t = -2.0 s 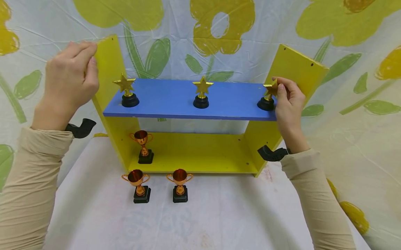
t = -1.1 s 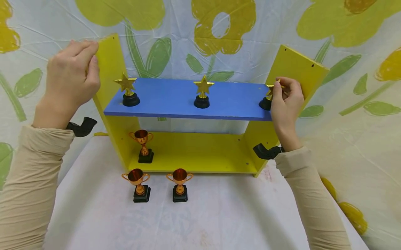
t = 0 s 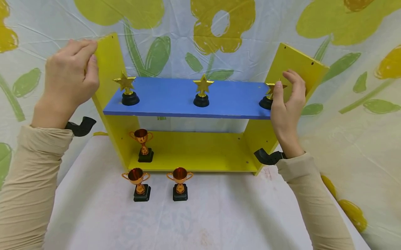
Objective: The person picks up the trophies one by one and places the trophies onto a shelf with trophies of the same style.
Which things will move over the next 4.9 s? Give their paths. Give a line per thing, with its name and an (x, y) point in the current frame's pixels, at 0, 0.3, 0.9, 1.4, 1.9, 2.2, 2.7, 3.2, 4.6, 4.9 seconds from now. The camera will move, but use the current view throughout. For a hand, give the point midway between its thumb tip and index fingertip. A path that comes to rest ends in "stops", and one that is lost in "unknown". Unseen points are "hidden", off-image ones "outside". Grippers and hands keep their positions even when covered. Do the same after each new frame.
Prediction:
right hand: (288, 78) (289, 82) (284, 98) (271, 115) (264, 131) (259, 137) (250, 142) (229, 144) (184, 173) (183, 176)

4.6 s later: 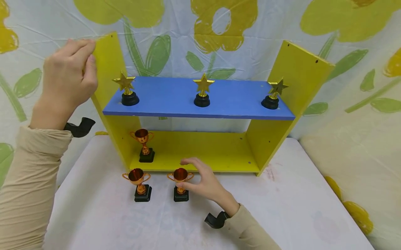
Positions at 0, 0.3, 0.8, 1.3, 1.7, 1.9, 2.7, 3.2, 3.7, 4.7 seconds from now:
bronze cup trophy: (181, 185) (180, 185) (181, 185) (184, 181) (186, 177) (187, 176) (190, 170) (192, 163) (195, 157) (197, 149)
right hand: (185, 174) (184, 176) (184, 177) (186, 173) (189, 169) (190, 168) (194, 160) (197, 153) (199, 146) (201, 139)

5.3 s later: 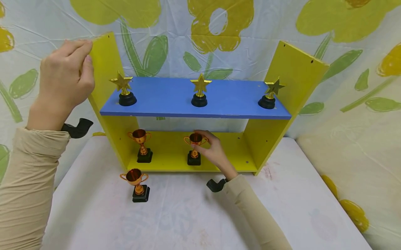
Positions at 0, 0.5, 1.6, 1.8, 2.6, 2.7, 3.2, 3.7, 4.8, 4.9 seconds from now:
right hand: (200, 138) (201, 138) (199, 136) (197, 138) (190, 143) (189, 144) (182, 148) (173, 151) (148, 162) (146, 164)

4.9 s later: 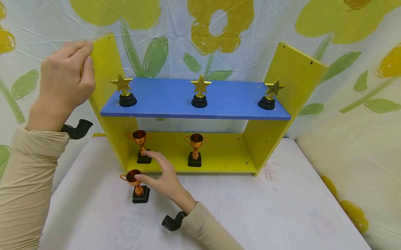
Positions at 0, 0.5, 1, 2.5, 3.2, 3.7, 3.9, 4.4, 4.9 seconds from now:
bronze cup trophy: (138, 186) (138, 186) (137, 186) (145, 184) (153, 184) (160, 184) (164, 184) (173, 184) (185, 181)
right hand: (146, 164) (140, 173) (139, 177) (148, 174) (155, 175) (162, 176) (166, 176) (176, 177) (189, 173)

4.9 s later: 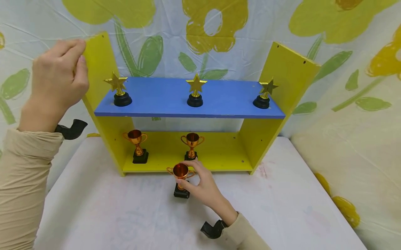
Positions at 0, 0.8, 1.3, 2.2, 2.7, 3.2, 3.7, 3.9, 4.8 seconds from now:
bronze cup trophy: (181, 181) (192, 178) (200, 177) (214, 173) (221, 168) (226, 163) (230, 160) (232, 157) (239, 151)
right hand: (185, 173) (197, 170) (205, 168) (220, 163) (228, 159) (235, 153) (239, 149) (242, 147) (249, 140)

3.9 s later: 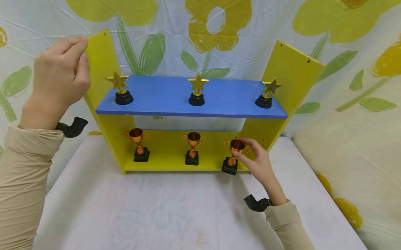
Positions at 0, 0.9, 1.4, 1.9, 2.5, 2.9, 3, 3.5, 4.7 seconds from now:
bronze cup trophy: (233, 157) (241, 151) (241, 151) (241, 151) (240, 151) (241, 151) (241, 151) (242, 150) (245, 151)
right hand: (243, 147) (250, 140) (252, 140) (253, 139) (250, 139) (249, 139) (249, 139) (251, 139) (253, 139)

